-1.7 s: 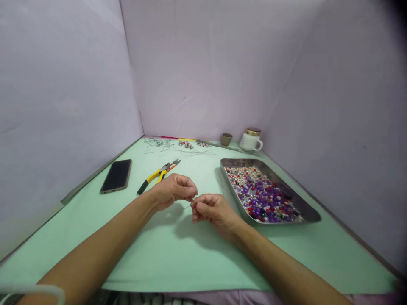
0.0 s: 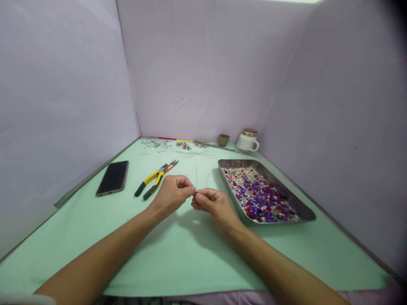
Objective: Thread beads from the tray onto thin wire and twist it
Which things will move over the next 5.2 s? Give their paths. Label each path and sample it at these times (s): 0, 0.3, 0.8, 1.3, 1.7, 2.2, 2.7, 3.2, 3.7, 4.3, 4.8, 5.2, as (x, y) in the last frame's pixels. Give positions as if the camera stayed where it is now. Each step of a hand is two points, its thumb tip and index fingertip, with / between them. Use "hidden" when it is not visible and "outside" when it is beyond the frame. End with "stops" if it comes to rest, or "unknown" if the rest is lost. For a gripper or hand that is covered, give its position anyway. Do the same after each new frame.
right hand: (196, 196)/(194, 196) (197, 195)/(195, 195) (199, 194)/(197, 194) (201, 192)/(195, 196) (196, 202)/(193, 196) (194, 204)/(192, 198) (202, 191)/(202, 186) (198, 194)/(199, 194) (198, 195)/(199, 195) (198, 191)/(201, 190) stops

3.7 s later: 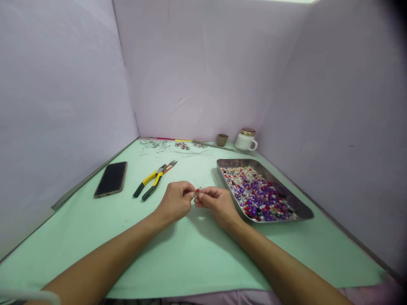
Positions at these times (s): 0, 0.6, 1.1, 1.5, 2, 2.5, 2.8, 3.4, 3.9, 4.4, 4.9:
thin wire with red and white beads: (196, 194) (195, 192) (197, 192) (198, 194) (198, 192) (190, 196) (192, 195) (191, 193) (196, 191) (190, 203) (187, 209)
left hand: (195, 193)/(196, 198) (194, 191)/(195, 194) (196, 190)/(197, 194) (196, 192)/(198, 196) (197, 189)/(197, 193) (194, 185)/(193, 188) (193, 185)/(192, 188) (189, 183)/(191, 188) (190, 187)/(192, 192) (183, 189)/(186, 195) (183, 189)/(189, 192)
right hand: (197, 195)/(198, 195) (197, 192)/(200, 190) (199, 189)/(199, 190) (199, 191)/(200, 192) (198, 189)/(198, 189) (191, 201)/(190, 198) (192, 200)/(191, 199) (193, 197)/(190, 195) (196, 194)/(195, 195) (192, 208)/(190, 212) (189, 214)/(186, 219)

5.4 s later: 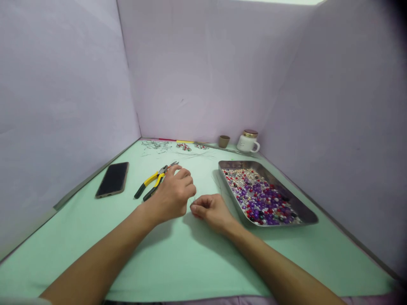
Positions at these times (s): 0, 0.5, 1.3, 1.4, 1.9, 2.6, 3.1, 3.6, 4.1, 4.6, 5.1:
thin wire with red and white beads: (191, 205) (199, 192) (194, 200) (194, 200) (193, 209) (202, 192) (205, 189) (198, 200) (191, 199) (195, 196) (194, 190)
left hand: (185, 193)/(191, 197) (185, 188)/(187, 194) (183, 174)/(188, 173) (180, 172)/(185, 171) (195, 198)/(202, 197) (191, 188)/(189, 193) (192, 183)/(191, 191) (190, 192)/(187, 199) (188, 180)/(189, 180) (195, 194)/(195, 196) (192, 185)/(190, 189)
right hand: (193, 208)/(194, 213) (199, 194)/(199, 197) (194, 203)/(196, 206) (194, 204)/(195, 207) (195, 214)/(194, 219) (203, 194)/(202, 199) (205, 191)/(204, 196) (200, 203)/(199, 206) (192, 202)/(192, 206) (195, 199)/(194, 202) (200, 192)/(195, 191)

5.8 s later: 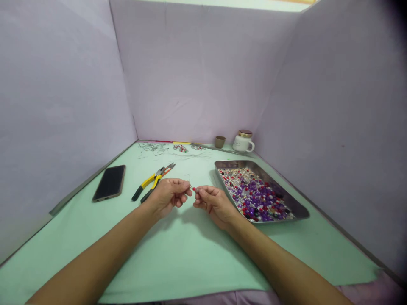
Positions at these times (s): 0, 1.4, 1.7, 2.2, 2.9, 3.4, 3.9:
thin wire with red and white beads: (193, 189) (194, 200) (194, 197) (197, 191) (195, 194) stops
left hand: (191, 184)/(189, 189) (195, 193)/(191, 197) (194, 188)/(189, 194) (194, 189)/(194, 192) (193, 195)/(194, 197) stops
right hand: (201, 190)/(198, 192) (196, 195)/(192, 201) (196, 193)/(193, 200) (199, 188)/(196, 191) (195, 195)/(196, 195) (194, 193)/(195, 193) (195, 197)/(202, 193)

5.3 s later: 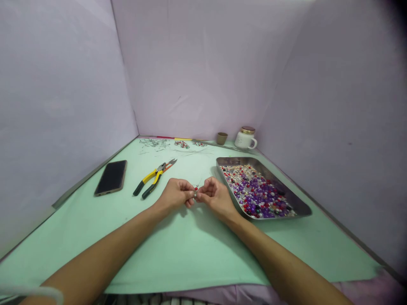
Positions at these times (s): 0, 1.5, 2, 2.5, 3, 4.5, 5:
thin wire with red and white beads: (195, 191) (196, 187) (194, 184) (198, 185) (193, 188) (187, 220) (191, 187)
left hand: (196, 194)/(195, 194) (197, 190)/(196, 191) (194, 185)/(193, 185) (195, 190)/(199, 188) (191, 185)/(194, 189) (188, 197)/(184, 202) (187, 181)/(188, 185)
right hand: (196, 195)/(205, 188) (197, 190)/(201, 188) (199, 188)/(196, 185) (200, 186)/(198, 185) (195, 190)/(193, 191) (190, 227)/(187, 229) (193, 190)/(190, 190)

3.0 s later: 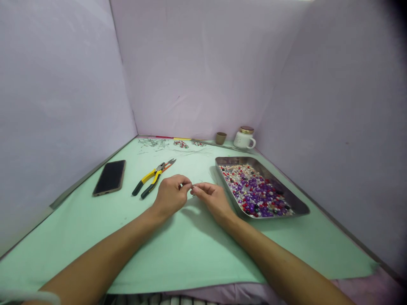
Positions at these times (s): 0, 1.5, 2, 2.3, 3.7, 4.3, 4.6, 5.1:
thin wire with red and white beads: (192, 187) (186, 220) (190, 187) (190, 188) (193, 183) (192, 186) (192, 187) (193, 182)
left hand: (190, 185)/(193, 189) (187, 197)/(183, 201) (186, 180)/(187, 184) (191, 187)/(190, 189) (195, 185)/(195, 184) (192, 184)/(191, 184) (188, 178)/(187, 182) (193, 180)/(193, 181)
right hand: (194, 189)/(192, 190) (188, 227)/(186, 229) (192, 190)/(189, 190) (188, 194)/(187, 194) (193, 188)/(194, 185) (193, 188)/(192, 187) (205, 176)/(201, 181) (203, 179)/(199, 177)

